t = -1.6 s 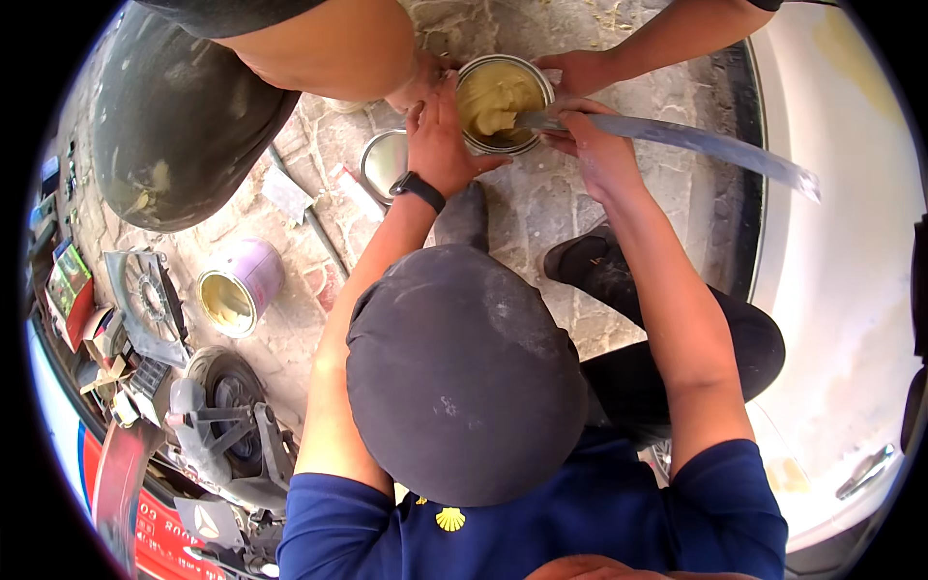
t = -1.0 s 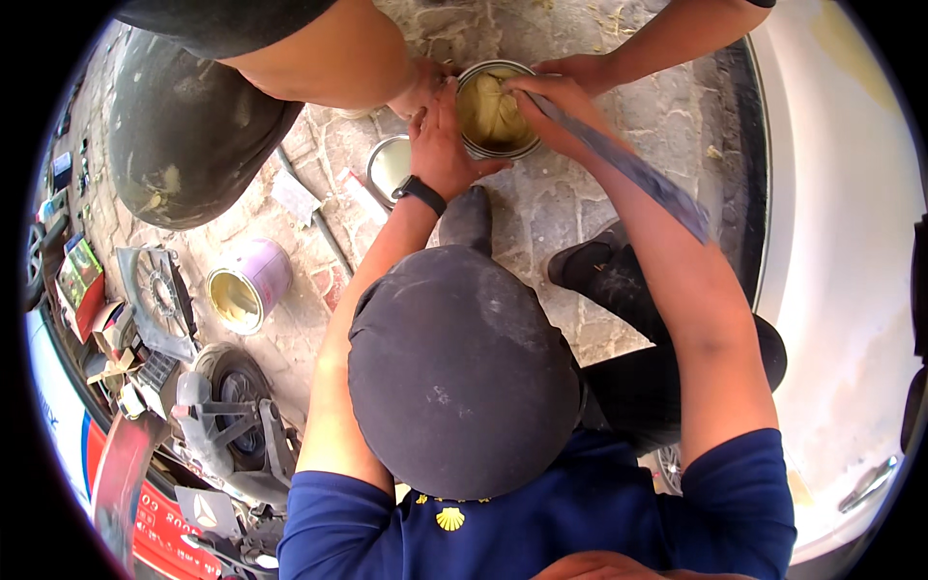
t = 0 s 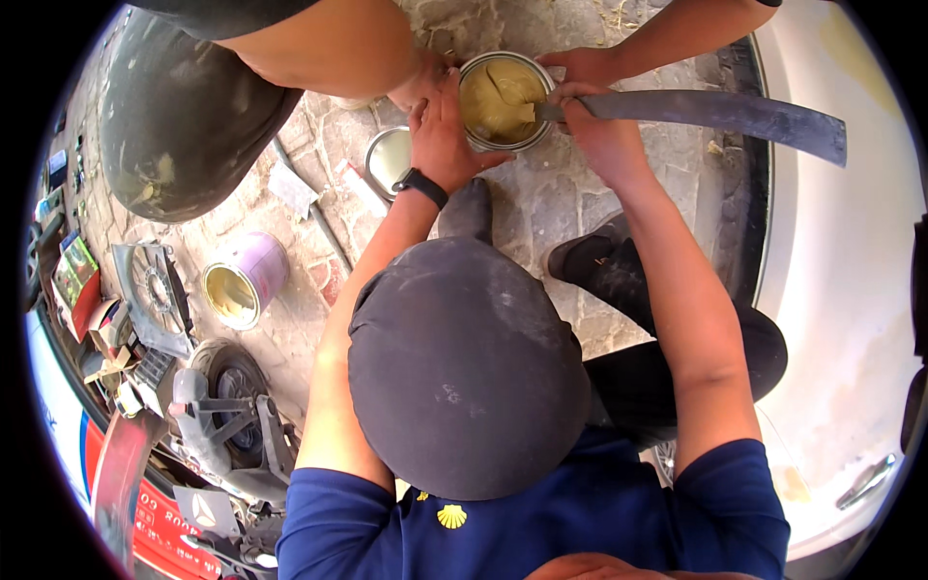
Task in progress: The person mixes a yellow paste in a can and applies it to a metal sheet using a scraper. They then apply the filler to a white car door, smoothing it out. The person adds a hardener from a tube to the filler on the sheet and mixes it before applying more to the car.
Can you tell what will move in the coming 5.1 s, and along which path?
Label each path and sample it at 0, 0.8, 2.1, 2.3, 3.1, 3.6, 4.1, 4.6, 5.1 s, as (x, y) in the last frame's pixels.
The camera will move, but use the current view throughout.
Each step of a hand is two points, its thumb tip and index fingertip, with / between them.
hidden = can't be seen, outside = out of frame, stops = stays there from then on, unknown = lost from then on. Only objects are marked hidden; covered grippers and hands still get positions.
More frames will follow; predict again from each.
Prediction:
long metal stirring strip: (682, 107) (652, 87) (615, 101) (622, 114) (649, 173) (578, 232) (646, 172) hidden hidden
right hand: (565, 99)/(554, 102) (542, 65)/(536, 59) (529, 122)/(511, 117) (539, 116)/(529, 114) (567, 158)/(543, 135) (533, 158)/(525, 162) (552, 116)/(550, 122) (574, 87)/(568, 83) (534, 77)/(534, 75)

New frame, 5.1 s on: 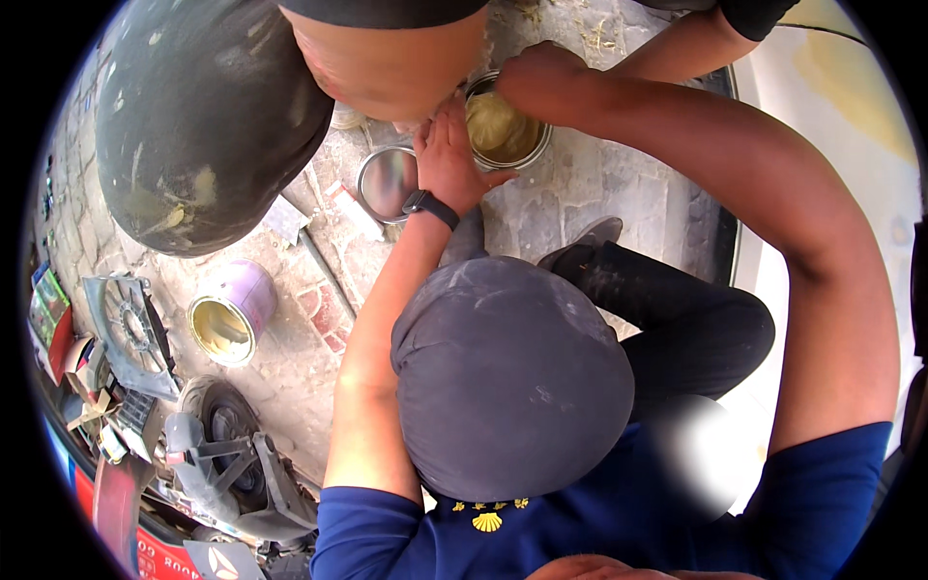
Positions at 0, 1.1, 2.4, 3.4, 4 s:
long metal stirring strip: hidden (628, 68) (727, 112) (661, 162) (730, 176)
right hand: (534, 101)/(532, 98) (523, 142)/(519, 139) (599, 110)/(571, 91) (571, 129)/(551, 101) (633, 141)/(620, 119)

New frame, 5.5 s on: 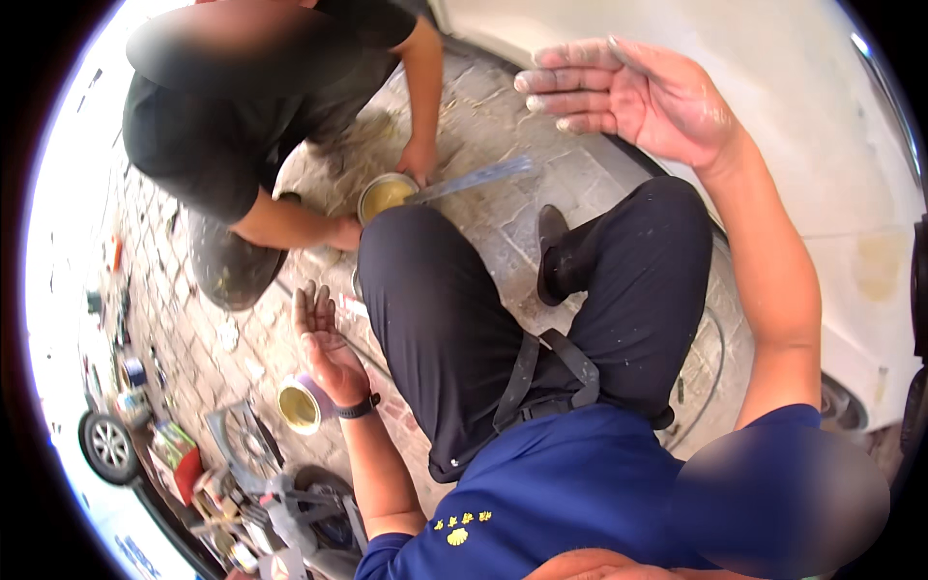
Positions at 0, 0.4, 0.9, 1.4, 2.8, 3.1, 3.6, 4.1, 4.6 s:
rectangular metal mixing sheet: hidden hidden (645, 436) (645, 436) hidden (626, 298) (532, 195) (563, 219) (583, 242)
flat metal scraper: hidden hidden hidden hidden hidden (722, 327) (614, 175) (606, 200) (635, 232)
left hand: (306, 338)/(303, 292) (695, 274)/(688, 215) (654, 90)/(631, 116) (531, 102)/(516, 137) (732, 285)/(718, 271) (707, 324)/(705, 306) (554, 187)/(570, 187) (580, 204)/(577, 204) (601, 219)/(593, 207)
right hand: (609, 39)/(537, 69) (652, 235)/(640, 210) (726, 363)/(744, 349) (627, 447)/(641, 444) (748, 403)/(747, 386) (736, 336)/(746, 315) (638, 177)/(636, 184) (616, 183)/(612, 183) (636, 193)/(620, 198)

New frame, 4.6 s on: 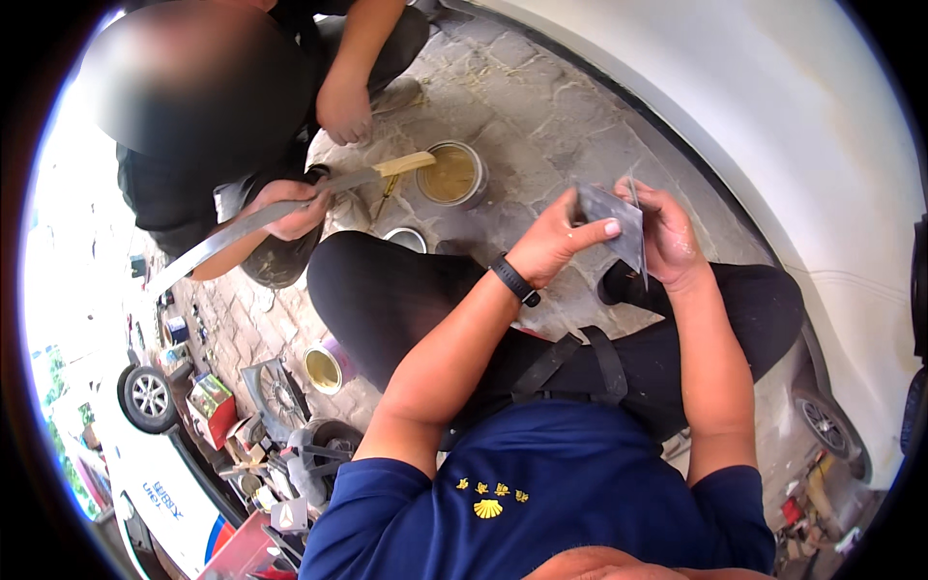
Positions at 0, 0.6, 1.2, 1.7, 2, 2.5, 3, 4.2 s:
rectangular metal mixing sheet: (606, 220) (581, 202) (549, 163) (586, 173) (595, 179) (537, 136) hidden (481, 159)
flat metal scraper: (638, 232) (602, 202) (634, 254) (641, 190) (643, 197) (616, 235) (680, 198) (617, 125)
left hand: (602, 213)/(601, 194) (593, 217)/(597, 224) (536, 148)/(545, 170) (591, 200)/(595, 178) (612, 218)/(611, 209) (557, 150)/(566, 145) (597, 162)/(635, 175) (450, 193)/(444, 174)
right hand: (644, 186)/(624, 191) (603, 196)/(605, 187) (645, 222)/(650, 226) (656, 171)/(650, 177) (653, 174)/(642, 173) (618, 216)/(618, 223) (686, 196)/(673, 197) (635, 123)/(624, 112)

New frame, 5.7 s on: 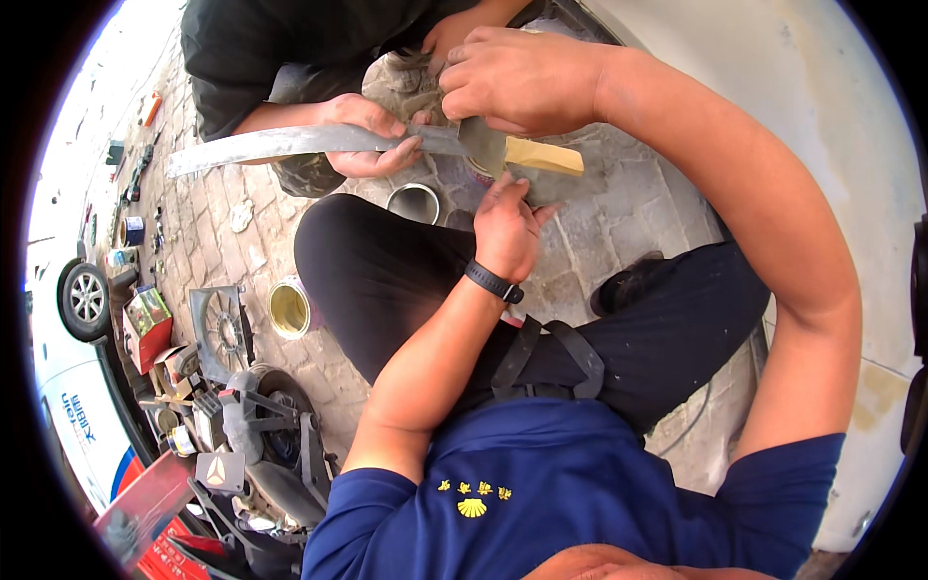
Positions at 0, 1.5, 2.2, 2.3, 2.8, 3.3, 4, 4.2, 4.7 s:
rectangular metal mixing sheet: (534, 186) (559, 178) (571, 185) (571, 184) (570, 190) (564, 177) (573, 191) (568, 191) (563, 196)
flat metal scraper: (483, 142) (581, 137) (620, 145) (622, 150) (639, 172) (669, 137) (510, 93) (448, 110) (485, 134)
left hand: (524, 182)/(531, 168) (524, 182)/(532, 164) (524, 177)/(536, 154) (525, 176)/(536, 153) (530, 179)/(539, 157) (528, 179)/(538, 161) (539, 186)/(547, 168) (537, 186)/(550, 170) (524, 188)/(538, 170)
right hand: (489, 115)/(471, 113) (596, 117)/(579, 111) (639, 149)/(623, 138) (640, 156)/(622, 144) (660, 174)/(646, 162) (689, 129)/(676, 121) (516, 69)/(488, 62) (462, 77)/(436, 78) (502, 105)/(474, 103)

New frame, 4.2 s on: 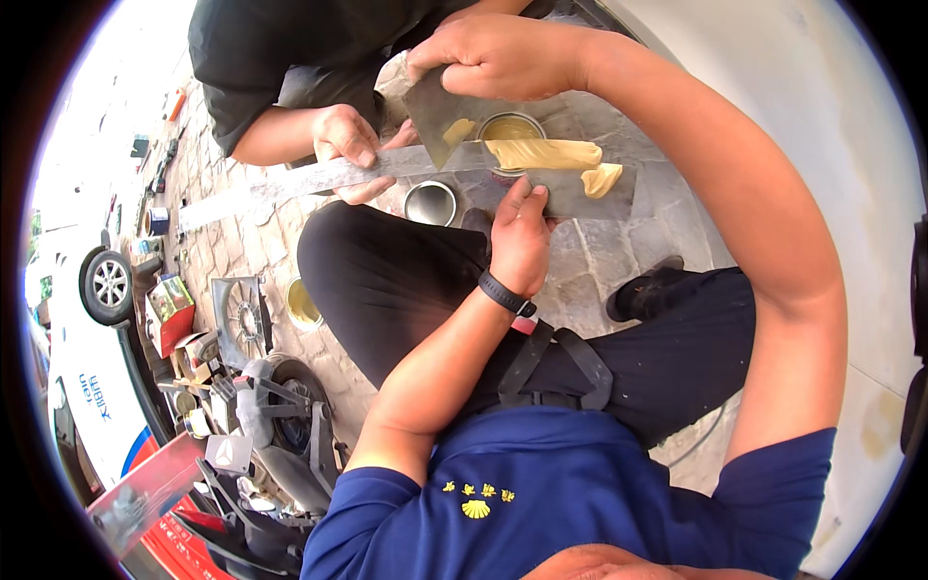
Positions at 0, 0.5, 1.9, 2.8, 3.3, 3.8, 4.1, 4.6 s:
rectangular metal mixing sheet: (574, 193) (569, 198) (574, 191) (583, 195) (586, 196) (601, 199) (600, 187) (618, 178)
flat metal scraper: (439, 113) (478, 136) (559, 145) (634, 159) (671, 181) (683, 178) (681, 213) (690, 180)
left hand: (541, 187)/(556, 171) (529, 189)/(544, 171) (533, 187)/(545, 177) (541, 184)/(552, 165) (547, 187)/(556, 168) (561, 188)/(573, 172) (560, 181)/(571, 159) (588, 190)/(599, 167)
right hand: (451, 79)/(427, 80) (495, 105)/(466, 104) (581, 125)/(559, 120) (658, 152)/(643, 145) (668, 185)/(653, 171) (696, 199)/(694, 199) (704, 213)/(699, 198) (706, 178)/(698, 178)

